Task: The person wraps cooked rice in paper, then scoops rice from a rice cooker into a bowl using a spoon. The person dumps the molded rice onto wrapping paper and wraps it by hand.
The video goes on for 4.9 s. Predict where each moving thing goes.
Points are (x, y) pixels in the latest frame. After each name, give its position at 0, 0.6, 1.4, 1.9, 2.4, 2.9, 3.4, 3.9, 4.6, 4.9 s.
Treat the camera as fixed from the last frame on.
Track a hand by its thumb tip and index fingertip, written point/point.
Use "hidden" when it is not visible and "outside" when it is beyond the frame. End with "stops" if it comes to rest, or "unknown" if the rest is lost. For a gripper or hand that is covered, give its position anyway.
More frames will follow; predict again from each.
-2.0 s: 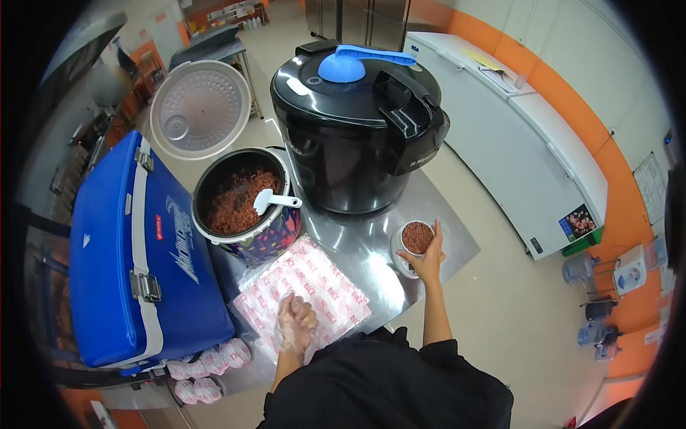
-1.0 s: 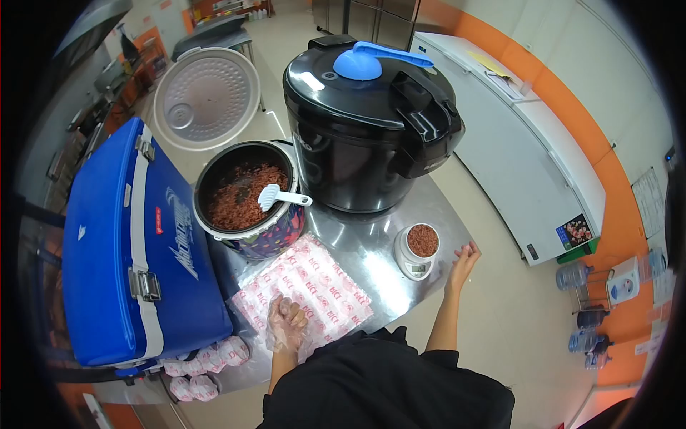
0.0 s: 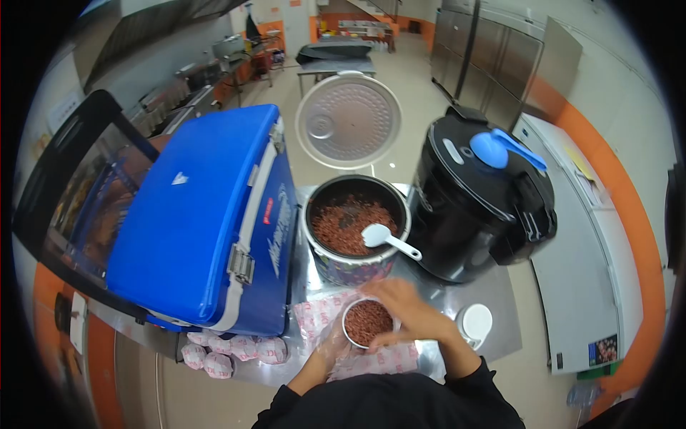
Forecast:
small pale blue bowl: (368, 323) (323, 236) (338, 224) (333, 220) (326, 223) (332, 241) (358, 211) (356, 209) (335, 211) (341, 208)
white rice paddle: (388, 239) (377, 220) (351, 222) (352, 224) (371, 202) (372, 209) (376, 209) (377, 206) (388, 201) (362, 203)
molded portion of red rice: (368, 323) (323, 234) (333, 226) (329, 217) (327, 220) (332, 239) hidden hidden (336, 207) (337, 213)
left hand: (343, 297)/(377, 305) (288, 226)/(315, 216) (312, 212)/(331, 201) (306, 210)/(324, 200) (296, 213)/(317, 203) (300, 233)/(326, 221) (333, 188)/(358, 189) (330, 188)/(352, 188) (311, 193)/(326, 193) (313, 191)/(341, 187)
right hand: (373, 337)/(367, 288) (410, 244)/(399, 221) (372, 256)/(367, 229) (380, 253)/(375, 230) (391, 227)/(392, 211) (398, 229)/(395, 211) (398, 237)/(398, 216) (397, 232)/(397, 212) (404, 224)/(403, 205) (394, 235)/(384, 211)

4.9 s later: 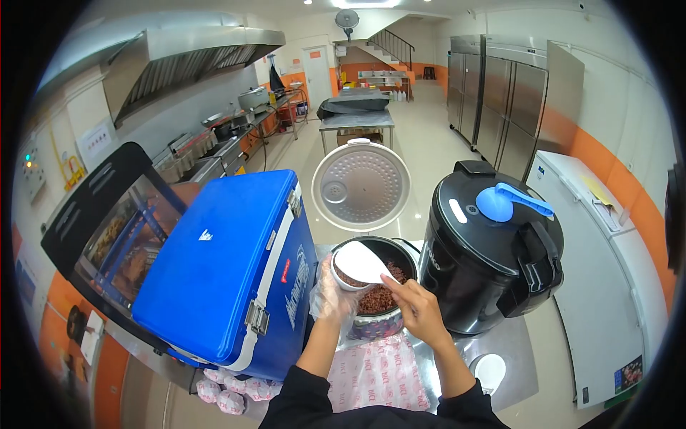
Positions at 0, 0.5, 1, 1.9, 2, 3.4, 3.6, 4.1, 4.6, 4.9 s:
small pale blue bowl: (353, 269) (353, 272) (354, 271) (359, 281) (359, 280) (386, 403) (395, 379) (359, 385) (360, 385) (419, 361)
white rice paddle: (368, 267) (362, 274) (365, 277) (376, 285) (373, 286) (397, 283) stops
molded portion of red rice: (349, 273) hidden hidden hidden hidden (387, 402) (398, 377) (385, 381) (372, 383) (364, 385)
left hand: (325, 255)/(352, 251) (327, 257)/(356, 254) (324, 261)/(344, 252) (335, 255)/(363, 260) (335, 255)/(362, 261) (346, 388)/(360, 391) (327, 390)/(337, 398) (346, 404)/(333, 385) (326, 398)/(319, 389) (295, 401)/(313, 395)
right hand: (396, 296)/(385, 276) (386, 304)/(375, 285) (375, 306)/(370, 287) (411, 304)/(393, 290) (410, 308)/(388, 293) (397, 394)/(378, 394) (414, 368)/(393, 365) (356, 399)/(360, 373) (358, 399)/(362, 372) (408, 369)/(433, 344)

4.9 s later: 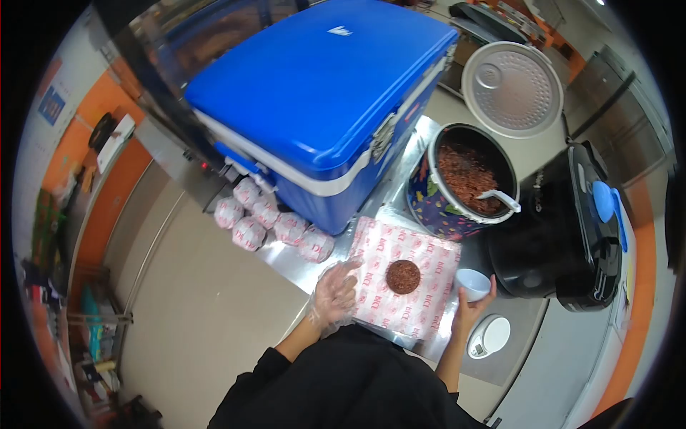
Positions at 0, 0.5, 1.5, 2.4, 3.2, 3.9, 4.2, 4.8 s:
left hand: (336, 262)/(358, 264) (272, 330)/(291, 307) outside/(286, 427) outside/(280, 422) (296, 428)/(291, 420) (296, 428)/(292, 419) (295, 423)/(302, 421) (295, 334)/(304, 341)
right hand: (459, 286)/(491, 277) (463, 294)/(478, 291) outside outside/(321, 422) (330, 422)/(326, 420) (334, 428)/(323, 428) (332, 425)/(326, 421) (375, 428)/(371, 423)

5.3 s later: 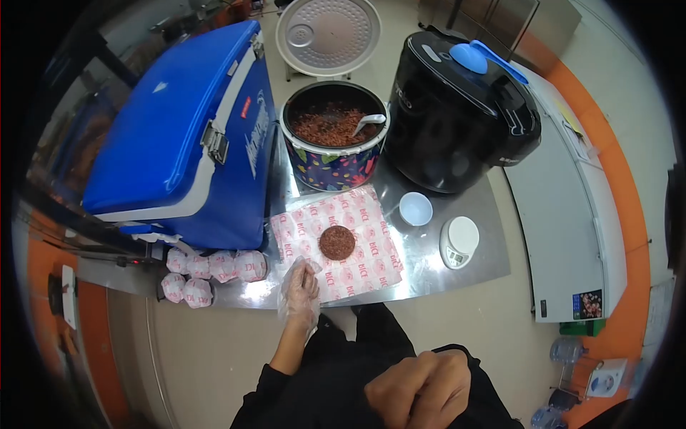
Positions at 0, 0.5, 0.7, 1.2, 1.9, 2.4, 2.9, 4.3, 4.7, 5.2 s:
left hand: (299, 262)/(306, 273) (370, 281)/(364, 282) (380, 291)/(370, 277) (346, 297)/(338, 285) (359, 285)/(354, 279) (353, 280)/(348, 278) (362, 283)/(354, 280) (309, 272)/(303, 268) (295, 262)/(296, 260) (356, 260)/(354, 235)
right hand: outside (400, 273)/(406, 272) (395, 273)/(403, 267) (400, 263)/(398, 254) (397, 259)/(396, 256) (401, 264)/(397, 260) (399, 260)/(401, 258) (382, 231)/(385, 229) (385, 230)/(386, 220) (377, 223)/(380, 211)

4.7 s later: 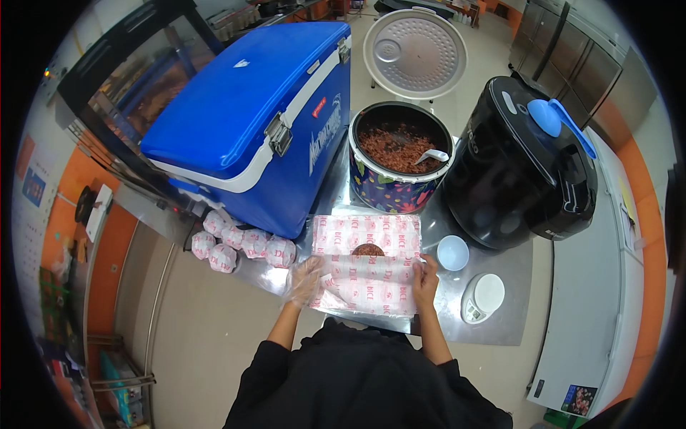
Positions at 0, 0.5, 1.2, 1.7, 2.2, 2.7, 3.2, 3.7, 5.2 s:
pink-printed wrapping paper sheet: (368, 257) (367, 257) (369, 255) (370, 247) (372, 248) (367, 257) (370, 262) (369, 268) (367, 273)
left hand: (322, 265)/(324, 264) (378, 284)/(385, 260) (376, 266)/(376, 243) (372, 243)/(363, 216) (367, 231)/(362, 224) (363, 247)/(362, 241) (353, 260)/(365, 248) (344, 279)/(347, 265) (340, 272)/(343, 264)
right hand: (416, 264)/(420, 255) (411, 256)/(418, 245) (416, 251)/(425, 245) (410, 236)/(417, 218) (427, 242)/(431, 230) (373, 274)/(366, 257) (388, 258)/(386, 251) (389, 280)/(386, 268) (385, 275)/(389, 271)

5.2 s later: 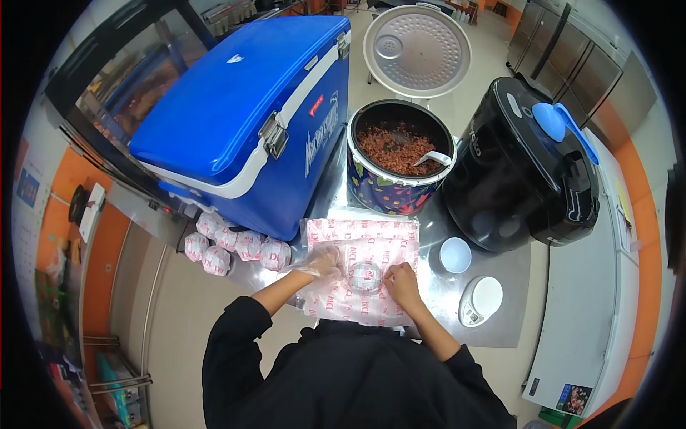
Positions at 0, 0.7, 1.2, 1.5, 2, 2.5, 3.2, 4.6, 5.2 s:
pink-printed wrapping paper sheet: (364, 277) (363, 280) (365, 281) (366, 277) (366, 267) (358, 269) (362, 265) (281, 332) (242, 292)
left hand: (337, 275)/(340, 267) (338, 277)/(333, 271) (339, 276)/(339, 272) (340, 279)/(337, 271) (344, 274)/(346, 257) (349, 289)/(348, 253) (361, 284)/(358, 266) (261, 325)/(274, 317) (232, 283)/(230, 277)
right hand: (383, 279)/(387, 275) (381, 287)/(390, 279) (381, 286)/(384, 279) (386, 279)/(385, 272) (389, 274)/(384, 264) (393, 280)/(390, 266) (387, 265)/(375, 250) (274, 320)/(275, 310) (306, 279)/(299, 266)

